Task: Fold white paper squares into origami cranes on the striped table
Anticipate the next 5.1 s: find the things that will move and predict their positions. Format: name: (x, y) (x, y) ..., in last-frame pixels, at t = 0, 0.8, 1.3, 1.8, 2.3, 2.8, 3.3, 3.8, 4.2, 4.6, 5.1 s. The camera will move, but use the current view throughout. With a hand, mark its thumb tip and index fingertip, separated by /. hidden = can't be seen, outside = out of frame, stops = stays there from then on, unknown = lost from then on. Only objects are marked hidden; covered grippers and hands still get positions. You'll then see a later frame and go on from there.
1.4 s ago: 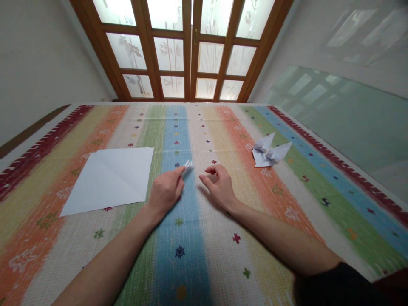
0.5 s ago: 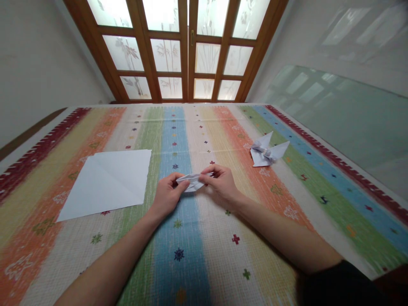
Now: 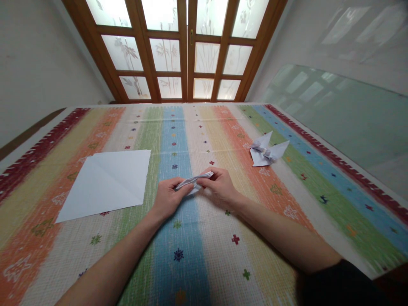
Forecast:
white origami crane: (194, 181) (198, 173) (196, 172) (192, 176) (193, 175) (191, 173) (192, 178) (189, 191) (186, 195) stops
left hand: (192, 185)/(192, 190) (191, 183)/(191, 179) (190, 179)/(190, 182) (193, 188)/(187, 190) (192, 186)/(186, 188) (192, 185)/(185, 186) (192, 184)/(188, 190) (186, 181)/(184, 191) (180, 175)/(179, 188) (177, 173)/(175, 191) (184, 176)/(181, 184)
right hand: (196, 181)/(201, 181) (193, 180)/(195, 178) (194, 182)/(199, 170) (194, 186)/(199, 174) (194, 182)/(200, 177) (194, 183)/(198, 179) (194, 182)/(197, 181) (184, 201)/(190, 194) (185, 203)/(194, 202) (183, 206)/(191, 206) (183, 206)/(192, 210)

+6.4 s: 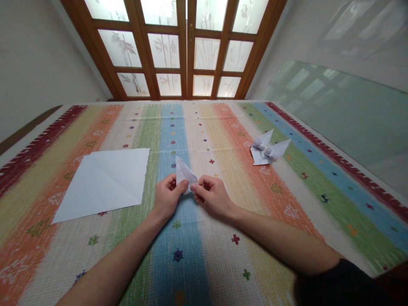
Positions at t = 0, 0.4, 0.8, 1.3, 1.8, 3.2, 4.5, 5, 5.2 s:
white origami crane: (184, 175) (185, 175) (189, 173) (194, 192) (198, 195) (193, 189) (190, 190) stops
left hand: (188, 179)/(184, 185) (190, 182)/(185, 187) (194, 187)/(190, 188) (184, 183)/(188, 186) (188, 190)/(196, 191) (194, 187)/(192, 189) stops
right hand: (190, 186)/(195, 193) (192, 183)/(198, 188) (195, 180)/(197, 180) (199, 186)/(196, 189) (201, 187)/(195, 190) (198, 182)/(194, 169) (199, 182)/(200, 186) (198, 182)/(197, 187) (197, 183)/(196, 187)

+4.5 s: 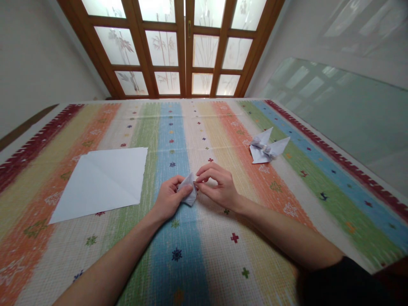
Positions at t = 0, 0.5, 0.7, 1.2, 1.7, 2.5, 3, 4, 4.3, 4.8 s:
white origami crane: (189, 190) (187, 189) (186, 189) (186, 185) (184, 184) (184, 185) (183, 183) (188, 190) (190, 178) (194, 182)
left hand: (195, 186)/(190, 188) (193, 185)/(190, 186) (193, 184)/(191, 186) (190, 183)/(191, 183) (190, 183)/(190, 184) (189, 182)/(190, 184) (189, 181)/(190, 183) (190, 182)/(180, 183) (190, 183)/(181, 183) (197, 189)/(185, 197)
right hand: (198, 182)/(198, 185) (197, 181)/(195, 186) (195, 182)/(194, 186) (193, 181)/(194, 184) (194, 182)/(195, 184) (193, 183)/(193, 187) (190, 185)/(191, 188) (192, 181)/(196, 185) (194, 182)/(195, 184) (195, 184)/(193, 183)

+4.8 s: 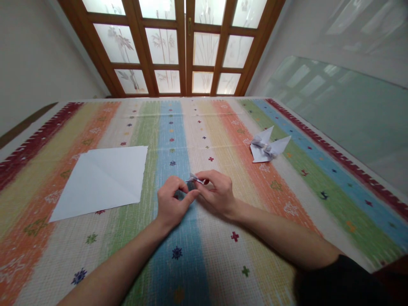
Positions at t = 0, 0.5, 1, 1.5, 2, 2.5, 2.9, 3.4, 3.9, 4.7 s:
white origami crane: (194, 181) (189, 183) (191, 184) (190, 184) (193, 178) (193, 168) (194, 165) (194, 167) stops
left hand: (197, 187)/(185, 196) (190, 183)/(188, 189) (192, 184)/(192, 193) (195, 188)/(193, 197) (179, 176)/(179, 189) (171, 170)/(171, 180) (167, 170)/(166, 179) (175, 172)/(177, 179) (170, 171)/(171, 179) (168, 172)/(167, 181)
right hand: (195, 183)/(194, 181) (191, 194)/(189, 187) (194, 183)/(193, 186) (194, 184)/(192, 185) (208, 166)/(210, 173) (215, 161)/(215, 165) (216, 158)/(218, 161) (217, 157)/(217, 163) (214, 156)/(215, 164) (214, 159)/(216, 167)

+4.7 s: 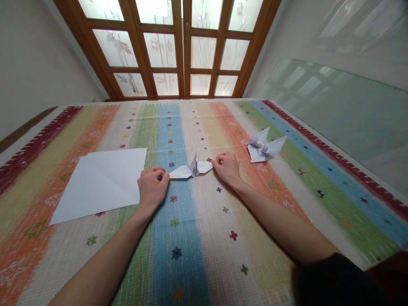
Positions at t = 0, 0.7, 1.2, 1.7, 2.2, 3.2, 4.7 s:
white origami crane: (193, 170) (200, 168) (196, 170) (189, 168) (213, 144) (231, 141) (231, 141)
white square paper sheet: (104, 181) (104, 181) (104, 181) (104, 181) (104, 181) (104, 181) (99, 174)
left hand: (167, 174)/(167, 183) (167, 169)/(162, 165) (167, 169)/(163, 165) (166, 168)/(164, 165) (165, 169)/(166, 167) (164, 170)/(166, 171) (134, 181)/(133, 181)
right hand: (213, 160)/(215, 167) (205, 165)/(206, 153) (196, 176)/(199, 157) (186, 186)/(186, 171) (206, 159)/(207, 146) (228, 153)/(230, 161) (204, 179)/(211, 183)

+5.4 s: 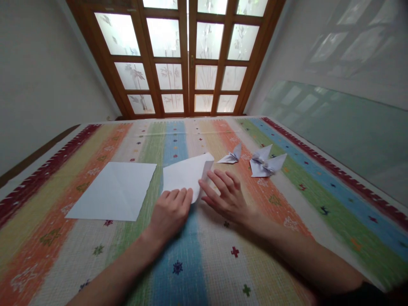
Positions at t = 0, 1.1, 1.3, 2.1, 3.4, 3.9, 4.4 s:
white square paper sheet: (186, 177) (197, 207) (198, 207) (200, 204) (197, 194) stops
left hand: (186, 199)/(191, 193) (178, 223)/(187, 214) (176, 219)/(183, 213) (175, 221)/(183, 219) (204, 210)/(202, 192) (203, 209)/(202, 192) (202, 207)/(201, 192)
right hand: (207, 197)/(199, 185) (227, 207)/(219, 208) (224, 212)/(215, 206) (227, 218)/(221, 214) (218, 190)/(213, 185) stops

